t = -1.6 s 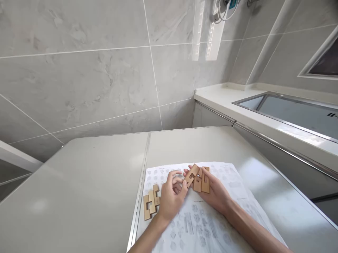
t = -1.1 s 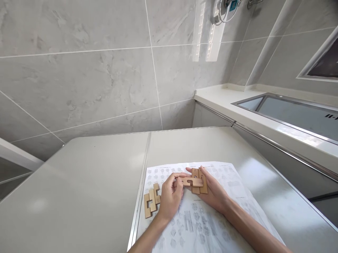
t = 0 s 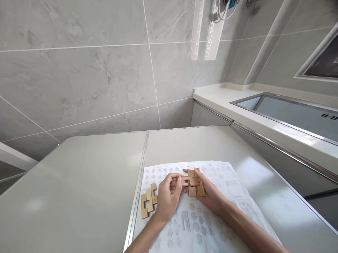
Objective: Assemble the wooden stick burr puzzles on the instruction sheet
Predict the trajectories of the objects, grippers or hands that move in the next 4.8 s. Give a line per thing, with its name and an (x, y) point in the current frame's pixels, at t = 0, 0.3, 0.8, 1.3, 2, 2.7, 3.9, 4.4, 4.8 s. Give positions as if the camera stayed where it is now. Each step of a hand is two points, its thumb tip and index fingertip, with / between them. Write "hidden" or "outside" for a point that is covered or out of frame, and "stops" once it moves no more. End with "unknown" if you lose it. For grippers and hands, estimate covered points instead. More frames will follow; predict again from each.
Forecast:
flat brown notched wooden piece: (190, 181) (191, 182) (190, 188) (188, 181) (183, 176) (183, 176) (182, 177) (185, 176) (186, 176)
flat brown slotted wooden piece: (201, 186) (201, 187) (198, 189) (196, 180) (189, 173) (188, 173) (187, 177) stops
flat brown wooden piece with number mark: (192, 190) (192, 191) (191, 182) (194, 180) (199, 177) (199, 178) (198, 180) stops
left hand: (182, 178)/(185, 180) (183, 179)/(187, 181) (187, 185)/(190, 187) (181, 176)/(185, 180) (177, 173)/(180, 179) (177, 174)/(180, 180) stops
right hand: (194, 169)/(184, 170) (194, 169)/(184, 169) (195, 171)/(184, 170) (197, 169)/(184, 171) (193, 177)/(188, 164) (192, 179)/(186, 164) (191, 181)/(184, 167) (190, 182)/(182, 169) (190, 181)/(181, 172)

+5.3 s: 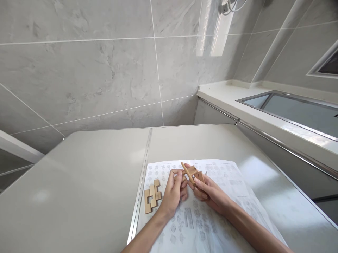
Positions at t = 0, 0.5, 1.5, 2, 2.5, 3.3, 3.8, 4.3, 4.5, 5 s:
flat brown notched wooden piece: (190, 172) (183, 168) (182, 170) (187, 175) (188, 176) (188, 179) (185, 177) (190, 178) stops
flat brown slotted wooden piece: (187, 173) (183, 169) (183, 166) (187, 170) (186, 171) (185, 172) (181, 170) (186, 175) (186, 175) (190, 176)
flat brown wooden piece with number mark: (199, 177) (204, 181) (204, 170) (203, 167) (199, 170) (196, 173) (193, 170) (186, 172) (186, 172) (186, 176)
left hand: (183, 172)/(185, 179) (179, 169)/(183, 172) (181, 169)/(187, 173) (185, 171)/(193, 180) (187, 172)/(193, 182) (187, 174)/(193, 185) (184, 173)/(191, 182) (196, 184)/(197, 191) (196, 186)/(195, 195) (195, 184)/(197, 197)
right hand: (194, 178)/(185, 169) (203, 164)/(195, 175) (204, 163)/(201, 170) (204, 164)/(200, 170) (201, 170)/(193, 173) (199, 172)/(190, 172) (200, 169)/(197, 176) (196, 170)/(191, 174) (196, 171)/(193, 176) (196, 174)/(194, 181)

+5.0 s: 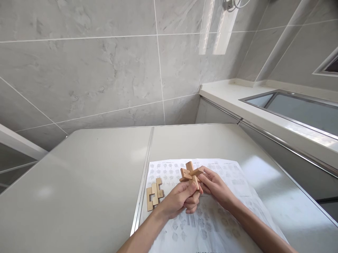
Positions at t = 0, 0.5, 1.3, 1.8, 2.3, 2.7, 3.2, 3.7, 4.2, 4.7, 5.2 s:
flat brown notched wooden piece: (193, 176) (189, 178) (221, 157) stops
flat brown slotted wooden piece: (192, 174) (194, 169) (224, 157) stops
flat brown wooden piece with number mark: (187, 174) (189, 171) (223, 156) stops
pale notched wooden stick: (149, 199) (149, 199) (149, 199) (149, 199) (149, 199) (149, 199) (149, 199) (154, 195) (176, 185) (174, 182) (174, 175)
pale notched wooden stick with number mark: (155, 194) (155, 194) (155, 194) (155, 194) (155, 194) (155, 194) (156, 193) (156, 193) (178, 184) stops
pale notched wooden stick: (159, 188) (159, 188) (159, 188) (159, 188) (159, 188) (159, 188) (160, 187) (160, 187) (182, 183) (184, 184) (187, 176)
left hand: (197, 182)/(199, 195) (185, 172)/(190, 191) (189, 173)/(190, 185) (191, 175)/(190, 186) (199, 185)/(194, 192) (201, 186)/(196, 192) (187, 199)/(183, 200) (163, 203)/(161, 176) (187, 197)/(184, 173) (181, 201)/(177, 176) (182, 189)/(175, 168)
right hand: (198, 172)/(196, 179) (196, 173)/(202, 188) (218, 158)/(218, 162) (215, 159)/(212, 164) (191, 177)/(192, 186) (192, 177)/(192, 185) (190, 181)/(191, 189) (190, 181)/(191, 190) (189, 181)/(191, 190) (184, 195)/(185, 190) (187, 187)/(187, 182)

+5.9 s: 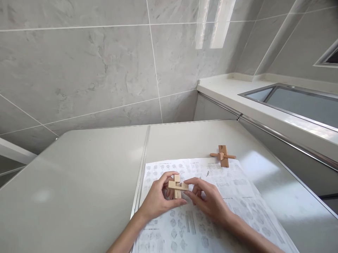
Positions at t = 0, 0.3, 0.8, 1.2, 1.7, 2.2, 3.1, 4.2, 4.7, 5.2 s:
pale notched wooden stick: (177, 186) (178, 191) (177, 192) (177, 192) (168, 179) (165, 182) (171, 182) (175, 187) (175, 187) (176, 189)
pale notched wooden stick with number mark: (177, 190) (177, 190) (177, 190) (177, 190) (177, 190) (180, 196) (189, 179) (184, 186) stops
pale notched wooden stick: (178, 186) (179, 185) (179, 186) (179, 186) (168, 175) (168, 181) (171, 178) (173, 180) (173, 180) (174, 183)
left hand: (188, 203)/(180, 176) (189, 211)/(182, 181) (190, 212)/(182, 182) (190, 211)/(182, 182) (178, 186)/(171, 169) (171, 183)/(173, 181) (182, 192)/(174, 173) (187, 201)/(178, 175) (188, 202)/(178, 175) (190, 205)/(181, 178)
right hand: (188, 192)/(184, 186) (188, 190)/(185, 185) (188, 191)/(185, 186) (187, 190)/(185, 185) (185, 197)/(181, 193) (183, 203)/(179, 199) (189, 183)/(187, 173) (187, 190)/(184, 186) stops

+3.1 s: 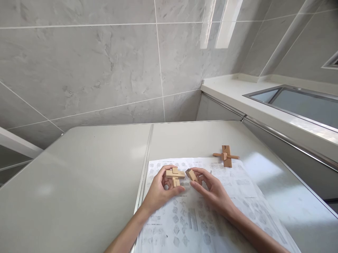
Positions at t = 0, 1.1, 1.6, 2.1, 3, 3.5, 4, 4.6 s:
pale notched wooden stick: (176, 178) (180, 182) (180, 183) (181, 185) (183, 188) (182, 189) (187, 194) (186, 192)
pale notched wooden stick with number mark: (193, 176) (187, 183) (188, 183) (188, 182) (189, 186) (188, 186) (192, 188) (189, 192)
pale notched wooden stick: (175, 174) (177, 177) (177, 177) (178, 180) (179, 183) (178, 184) (182, 191) (183, 187)
left hand: (185, 188)/(177, 170) (190, 198)/(181, 172) (191, 198)/(181, 173) (194, 201)/(184, 175) (195, 206)/(186, 180) (194, 202)/(185, 178) (195, 207)/(189, 183) (198, 210)/(188, 181)
right hand: (193, 181)/(190, 171) (190, 187)/(188, 183) (190, 187)/(188, 182) (191, 187)/(189, 183) (192, 189)/(187, 185) (192, 191)/(187, 176) (192, 199)/(185, 181) (191, 189)/(189, 190)

